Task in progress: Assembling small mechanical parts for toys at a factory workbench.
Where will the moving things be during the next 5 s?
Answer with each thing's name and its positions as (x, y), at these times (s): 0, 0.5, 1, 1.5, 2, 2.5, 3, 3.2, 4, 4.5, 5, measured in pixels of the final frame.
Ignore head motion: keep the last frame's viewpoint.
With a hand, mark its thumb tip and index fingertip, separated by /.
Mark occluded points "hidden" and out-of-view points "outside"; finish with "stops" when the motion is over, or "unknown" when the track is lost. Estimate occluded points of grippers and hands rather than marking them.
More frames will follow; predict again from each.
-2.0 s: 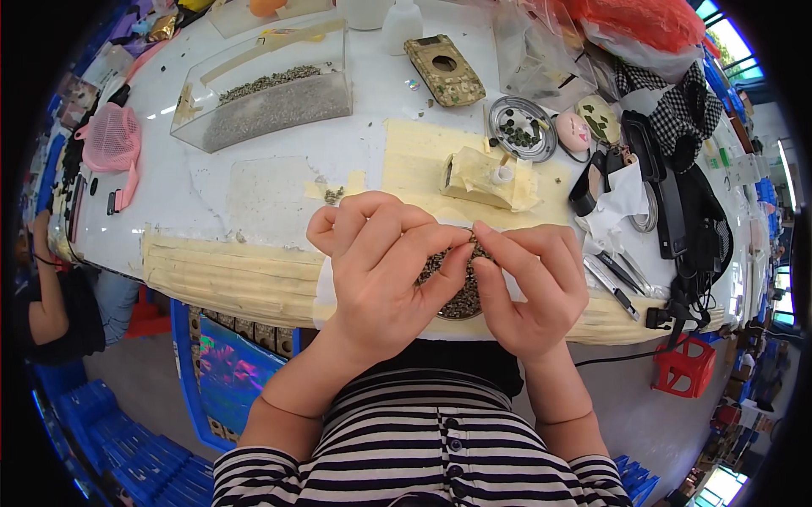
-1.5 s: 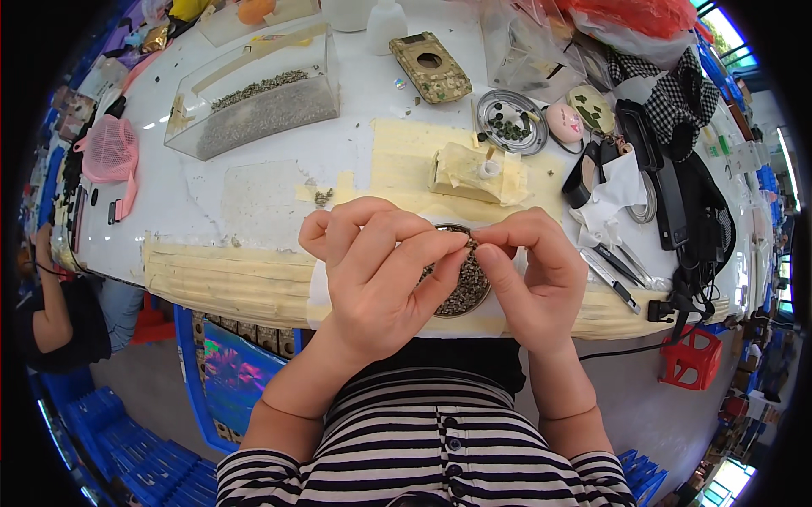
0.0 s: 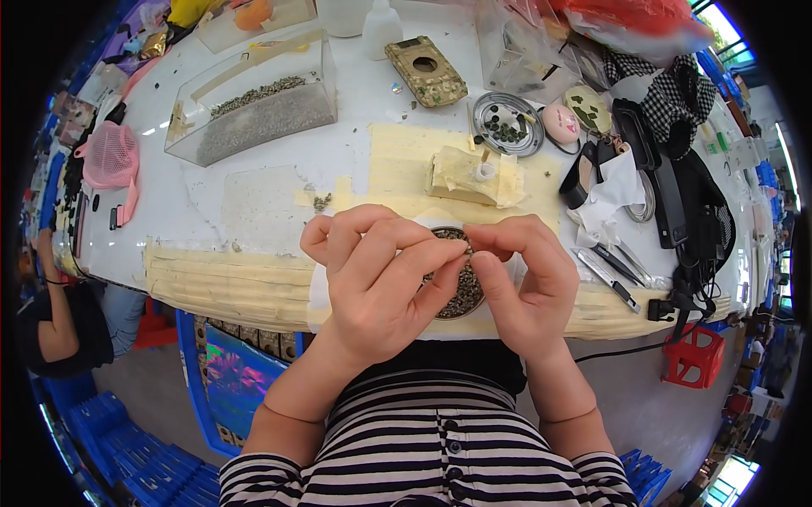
tiny camouflage toy part: (468, 251) (455, 247) (461, 243) (451, 254) (466, 251) (468, 257) (459, 247) (461, 250) (458, 248) (447, 250) (458, 248)
right hand: (466, 256)/(470, 237) (460, 261)/(463, 236) (464, 265)/(470, 240) (455, 268)/(457, 243) (464, 254)/(477, 248) (463, 259)/(470, 254) (462, 262)/(468, 240) (458, 262)/(465, 240) (456, 262)/(459, 235) (453, 266)/(456, 246) (461, 263)/(466, 240)

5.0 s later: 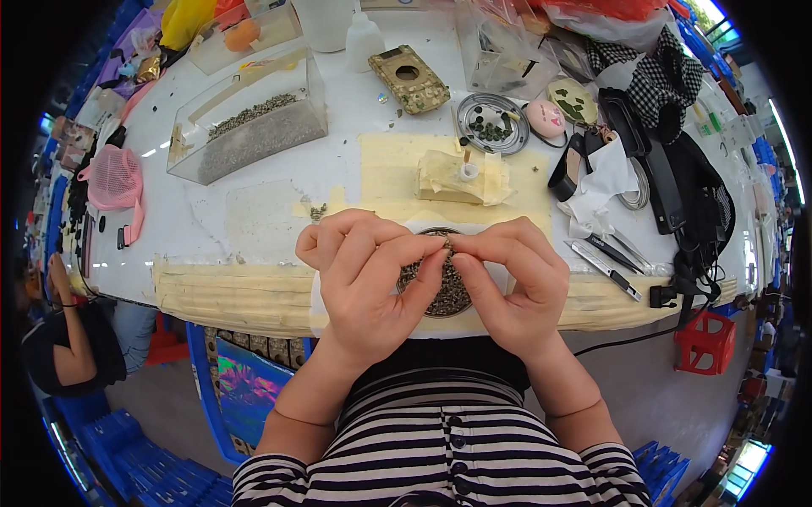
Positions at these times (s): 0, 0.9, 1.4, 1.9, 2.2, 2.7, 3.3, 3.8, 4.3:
right hand: (454, 261)/(455, 239) (460, 251)/(468, 248) (458, 261)/(464, 254) (449, 261)/(451, 237) (451, 267)/(454, 241) (446, 262)/(447, 233) stops

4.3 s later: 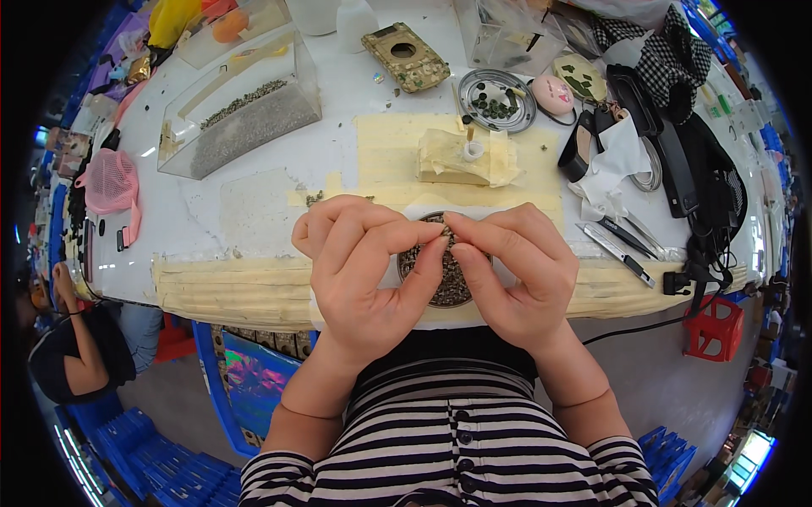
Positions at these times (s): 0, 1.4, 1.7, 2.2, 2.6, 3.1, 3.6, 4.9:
tiny camouflage toy part: (447, 232) (453, 236) (454, 235) (460, 237) (466, 240) (464, 234) (449, 239) (466, 235)
left hand: (434, 244)/(429, 235) (441, 247)/(436, 235) (442, 246)/(437, 234) (439, 245)/(443, 235) (440, 251)/(451, 236) (437, 247)/(449, 232) (428, 233)/(431, 223) (445, 255)/(455, 234)
right hand: (451, 249)/(451, 217) (454, 253)/(453, 222) (458, 249)/(457, 226) (466, 241)/(469, 235) (466, 244)/(470, 241) (465, 244)/(469, 236) (455, 250)/(453, 223) (466, 237)/(472, 231)

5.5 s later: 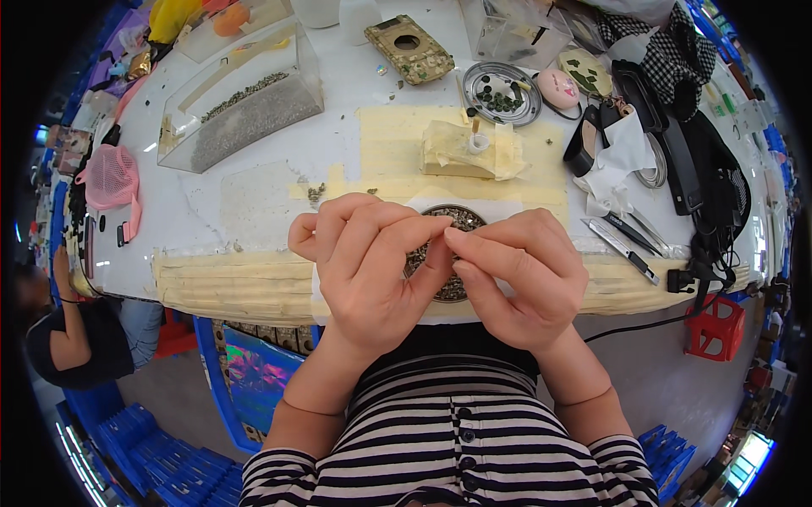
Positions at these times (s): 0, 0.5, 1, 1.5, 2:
tiny camouflage toy part: (452, 228) (459, 235) (466, 241) (458, 227) (456, 225)
left hand: (432, 235)/(434, 224) (439, 240)/(439, 232) (448, 245)/(453, 233) (439, 234)/(441, 225) (435, 229)/(433, 222)
right hand: (459, 255)/(452, 231) (461, 250)/(455, 226) (461, 248)/(467, 238) (460, 247)/(467, 232) (465, 243)/(464, 216)

